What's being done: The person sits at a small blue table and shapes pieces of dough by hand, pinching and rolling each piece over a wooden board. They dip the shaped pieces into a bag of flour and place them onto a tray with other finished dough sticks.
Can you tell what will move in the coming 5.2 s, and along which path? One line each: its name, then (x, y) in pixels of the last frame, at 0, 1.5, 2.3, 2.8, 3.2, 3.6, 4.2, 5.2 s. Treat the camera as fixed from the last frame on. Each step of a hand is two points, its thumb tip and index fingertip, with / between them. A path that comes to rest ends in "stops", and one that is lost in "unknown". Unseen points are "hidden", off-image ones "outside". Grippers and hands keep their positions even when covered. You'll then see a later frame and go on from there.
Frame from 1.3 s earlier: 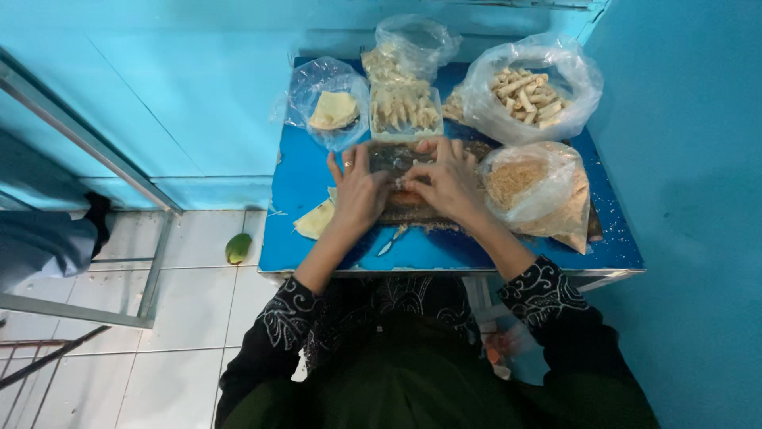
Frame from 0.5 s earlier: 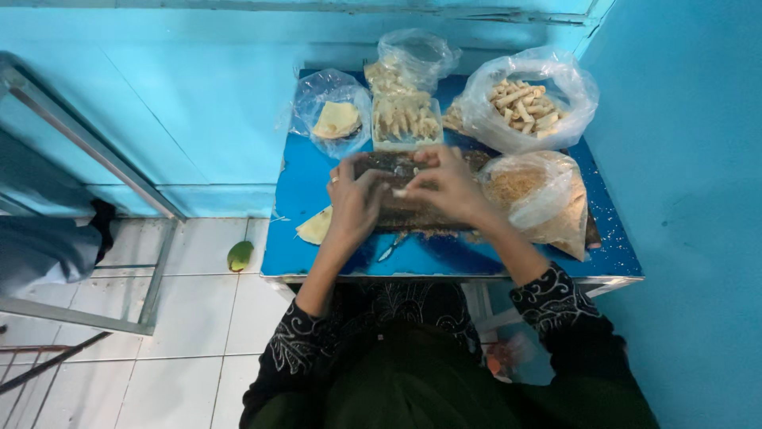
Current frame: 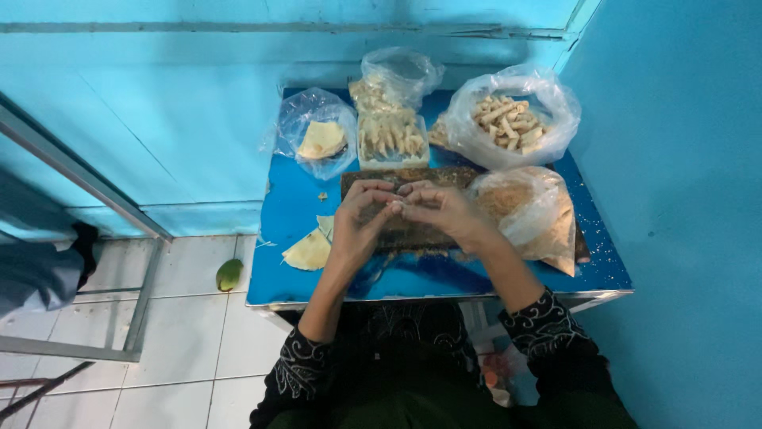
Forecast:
small stack of yellow dough wrappers: (307, 251) (323, 263) (312, 265) (378, 225) (406, 214) (409, 203) (391, 201) (374, 216)
torn pale dough wrapper scrap: (326, 225) (326, 225) (326, 225) (343, 229) (354, 232) (345, 238) (306, 219) (306, 219)
left hand: (397, 208)/(395, 203) (317, 256)/(311, 241) (303, 253)/(299, 240) (377, 219)/(371, 202) (362, 221)/(360, 199) (329, 245)/(324, 237) (371, 224)/(356, 198) (372, 225)/(376, 225)
right hand: (409, 213)/(403, 213) (413, 244)/(408, 221) (430, 232)/(428, 212) (386, 231)/(383, 179) (414, 209)/(412, 175) (419, 200)/(420, 166) (405, 199)/(400, 170) (396, 222)/(392, 217)

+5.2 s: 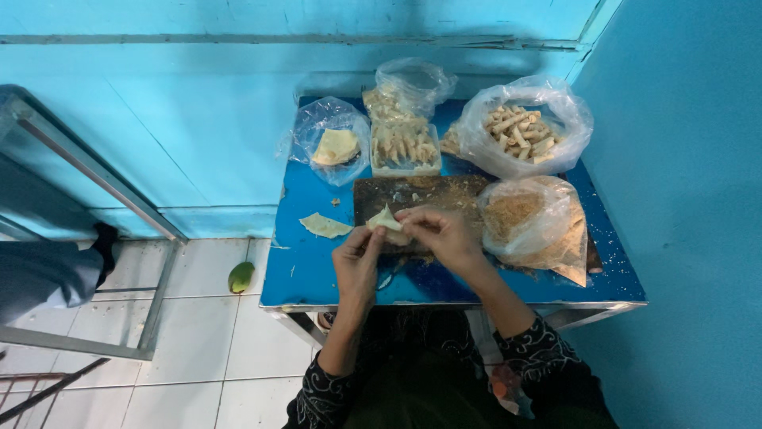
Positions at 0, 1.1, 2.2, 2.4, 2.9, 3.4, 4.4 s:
small stack of yellow dough wrappers: (385, 222) (360, 233) (349, 243) (346, 243) (340, 244) stops
thin dough wrapper: hidden (395, 209) (389, 215) (389, 215) (409, 218) (353, 207) (397, 229)
thin dough wrapper: hidden hidden (406, 207) (410, 207) (432, 204) (395, 210) (400, 212)
left hand: (382, 231)/(386, 231) (341, 235)/(354, 233) (341, 238)/(333, 220) (373, 229)/(368, 214) (401, 207)/(398, 191) (345, 204)/(331, 187) (384, 233)/(379, 229)
right hand: (406, 228)/(402, 223) (396, 235)/(390, 219) (420, 194)/(416, 188) (428, 194)/(424, 191) (444, 202)/(439, 199) (411, 208)/(409, 203) (406, 229)/(404, 199)

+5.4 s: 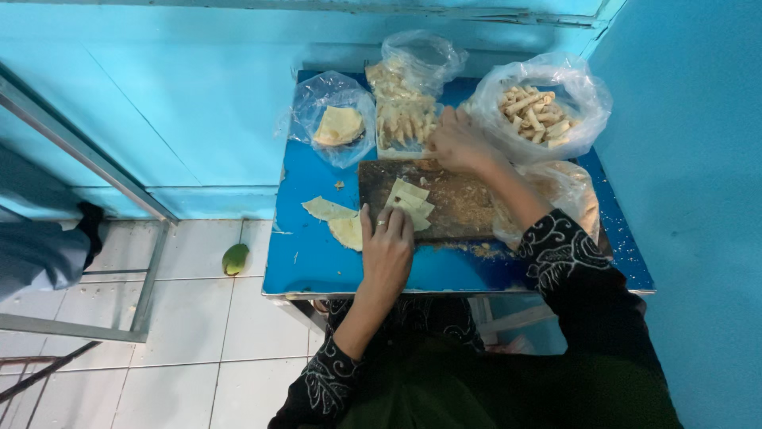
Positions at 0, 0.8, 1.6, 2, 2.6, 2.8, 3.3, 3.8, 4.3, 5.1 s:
left hand: (405, 232)/(403, 213) (406, 237)/(404, 215) (404, 232)/(402, 211) (405, 231)/(403, 211) (390, 231)/(394, 220) (382, 229)/(388, 213) (374, 224)/(367, 223) (377, 223)/(369, 224) (385, 224)/(381, 223) (388, 221)/(386, 219)
right hand: (438, 150)/(433, 153) (422, 209)/(400, 192) (425, 162)/(403, 146) (436, 156)/(427, 150) (506, 197)/(493, 175) (502, 212)/(490, 174) (505, 201)/(503, 170) (395, 228)/(384, 205) (433, 221)/(424, 216) (412, 220)/(412, 210)

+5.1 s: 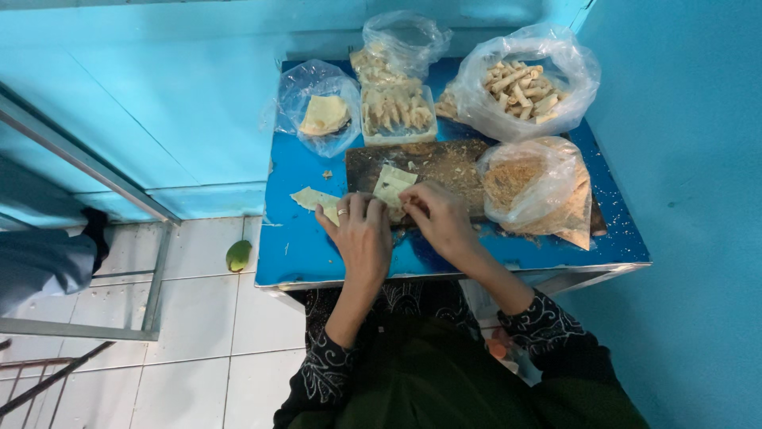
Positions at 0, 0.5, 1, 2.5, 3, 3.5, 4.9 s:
thin dough wrapper: (396, 210) (391, 208) (390, 207) (390, 200) (385, 188) (379, 186) (392, 216)
left hand: (383, 209)/(380, 207) (374, 209)/(377, 204) (380, 212)/(379, 205) (385, 201)/(380, 195) (380, 194)/(381, 192) (382, 202)/(376, 187) (387, 224)/(382, 222)
right hand: (406, 206)/(405, 196) (403, 219)/(403, 205) (397, 227)/(403, 207) (395, 208)/(399, 199) (395, 193)/(397, 188) (388, 185)/(395, 176) (400, 222)/(406, 216)

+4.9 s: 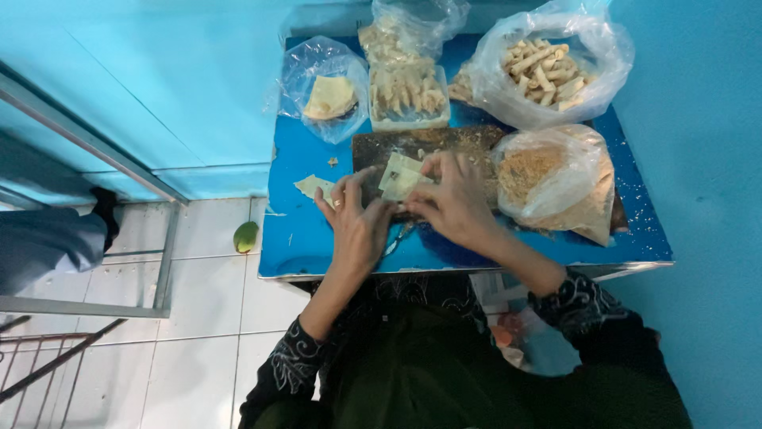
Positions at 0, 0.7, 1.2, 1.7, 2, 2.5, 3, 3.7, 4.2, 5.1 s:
thin dough wrapper: (400, 209) (401, 208) (404, 209) (508, 96) (571, 86) hidden hidden hidden hidden hidden
left hand: (395, 212)/(390, 209) (396, 211)/(394, 206) (394, 207)/(391, 205) (396, 206)/(387, 202) (378, 195)/(365, 189) (381, 190)/(369, 186) (388, 185)/(380, 186) (395, 180)/(389, 178) (397, 179)/(391, 164) (394, 174)/(389, 173)
right hand: (408, 210)/(414, 204) (409, 211)/(410, 203) (415, 212)/(414, 203) (526, 107)/(523, 92) (573, 104)/(567, 67) (524, 176)/(513, 150) (501, 156)/(509, 140) (432, 172)/(439, 164) (423, 177)/(430, 161) (416, 174)/(411, 164)

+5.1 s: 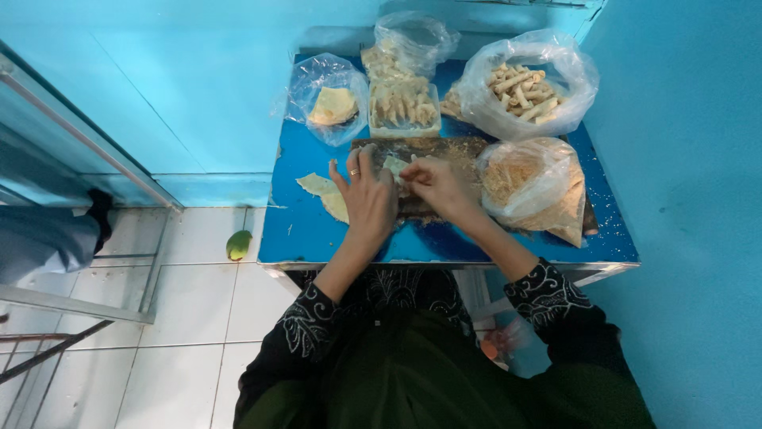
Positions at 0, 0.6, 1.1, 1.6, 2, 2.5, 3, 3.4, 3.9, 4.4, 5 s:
left hand: (388, 183)/(384, 181) (388, 185)/(386, 182) (389, 187)/(383, 181) (386, 187)/(383, 185) (387, 195)/(389, 191) (389, 200)/(387, 194) (387, 202)/(385, 196) (383, 193)/(383, 186) (383, 186)/(382, 179) (373, 181)/(374, 178) (393, 180)/(394, 172)
right hand: (409, 185)/(404, 175) (403, 201)/(402, 184) (401, 185)/(399, 177) (402, 191)/(407, 184) (402, 193)/(404, 180) (404, 199)/(406, 192) (400, 201)/(406, 193) (402, 192)/(403, 185) (401, 181)/(404, 176) (397, 187)/(402, 178) (411, 174)/(408, 179)

